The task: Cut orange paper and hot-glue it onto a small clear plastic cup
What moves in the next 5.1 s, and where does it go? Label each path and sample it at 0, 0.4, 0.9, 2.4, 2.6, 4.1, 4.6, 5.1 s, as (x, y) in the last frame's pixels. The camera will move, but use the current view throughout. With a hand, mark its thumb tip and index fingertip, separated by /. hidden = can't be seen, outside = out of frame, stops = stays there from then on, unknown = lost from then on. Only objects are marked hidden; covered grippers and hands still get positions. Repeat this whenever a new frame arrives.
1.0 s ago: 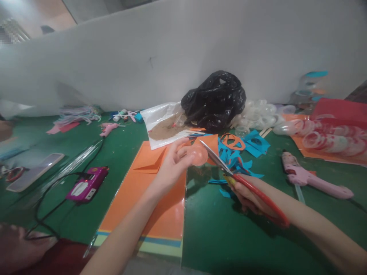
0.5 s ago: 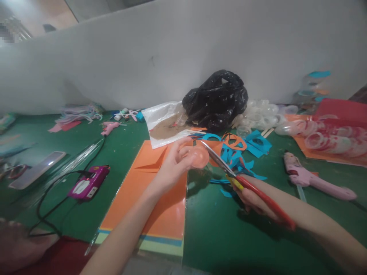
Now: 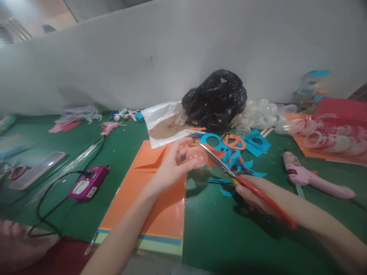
red and yellow scissors: (239, 181) (239, 180) (240, 179) (240, 179) (239, 180) (236, 175) (231, 173) (234, 171)
small orange paper piece: (211, 155) (210, 154) (209, 154) (210, 160) (205, 160) (205, 169) stops
curved blue paper scrap: hidden hidden hidden hidden hidden hidden (254, 162) (241, 193)
left hand: (200, 159)/(193, 142) (198, 154)/(192, 142) (198, 154)/(192, 143) (197, 156)/(193, 143) (196, 157)/(193, 143) (196, 153)/(189, 142) (200, 156)/(192, 145) (204, 160)/(198, 150)
right hand: (228, 191)/(236, 197) (234, 189)/(235, 195) (230, 188)/(240, 198) (234, 190)/(241, 198) (233, 188)/(241, 198) (233, 176)/(238, 179) (238, 175)/(232, 174) (247, 162)/(242, 160)

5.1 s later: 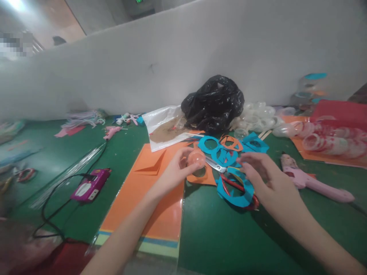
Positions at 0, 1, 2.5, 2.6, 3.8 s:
clear cup with orange paper cover: (197, 160) (197, 160) (199, 179) stops
curved blue paper scrap: (236, 196) (226, 193) (226, 193) (226, 193) hidden
left hand: (201, 163)/(196, 153) (197, 160)/(192, 153) (204, 175)/(208, 173) (205, 176)/(209, 174) (216, 188)/(215, 171)
right hand: (242, 165)/(238, 163) (230, 186)/(223, 193) (247, 130)/(248, 132) (247, 130)/(248, 132) (223, 173)/(224, 181)

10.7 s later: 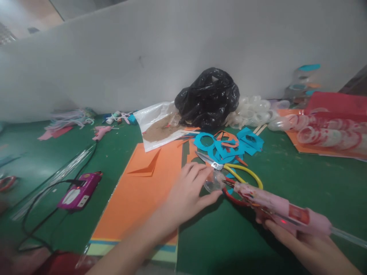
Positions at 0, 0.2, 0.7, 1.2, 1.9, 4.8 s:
small clear plastic cup: (214, 181) (215, 181) (215, 181) (215, 180) (213, 177) (208, 175)
large pink hot glue gun: (280, 204) (279, 205) (278, 205) (278, 205) (284, 207) (299, 172)
left hand: (221, 191)/(216, 173) (220, 191)/(215, 173) (220, 191)/(217, 173) (220, 191)/(216, 173) (218, 188)/(214, 169) (213, 181)/(209, 165)

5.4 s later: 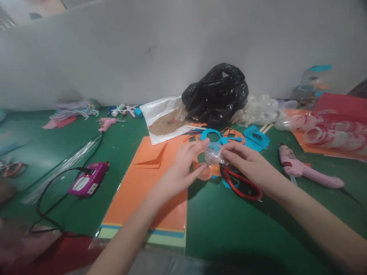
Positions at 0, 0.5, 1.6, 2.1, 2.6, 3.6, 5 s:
small clear plastic cup: (214, 154) (205, 161) stops
left hand: (206, 165)/(210, 143) (205, 164)/(209, 152) (203, 170)/(203, 171) (200, 170)/(204, 173) (199, 168)/(201, 173) (202, 168)/(203, 173) (205, 170)/(205, 173)
right hand: (221, 151)/(218, 156) (220, 164)/(208, 163) (220, 168)/(206, 169) (216, 169)/(206, 166) (219, 172)/(205, 164) (218, 170)/(208, 168) (219, 169)/(206, 168)

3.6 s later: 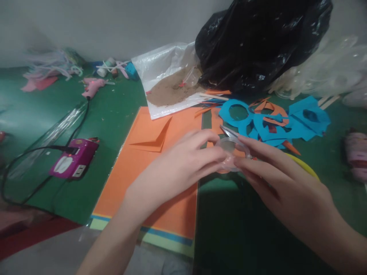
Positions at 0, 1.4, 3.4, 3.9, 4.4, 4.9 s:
clear cup with orange paper cover: (226, 163) (226, 162) (223, 158) (219, 156) (217, 153) (213, 144)
small clear plastic cup: (231, 154) (231, 154) (227, 150) (222, 148) (219, 145) (213, 132)
left hand: (226, 164)/(223, 168) (230, 168)/(226, 169) (234, 180)/(226, 133) (230, 167)/(223, 149) (224, 161)/(220, 146) (220, 149)/(215, 139)
right hand: (248, 165)/(232, 162) (250, 165)/(229, 162) (290, 149)/(292, 124) (341, 144)/(332, 142) (325, 146)/(310, 143) (319, 146)/(308, 142)

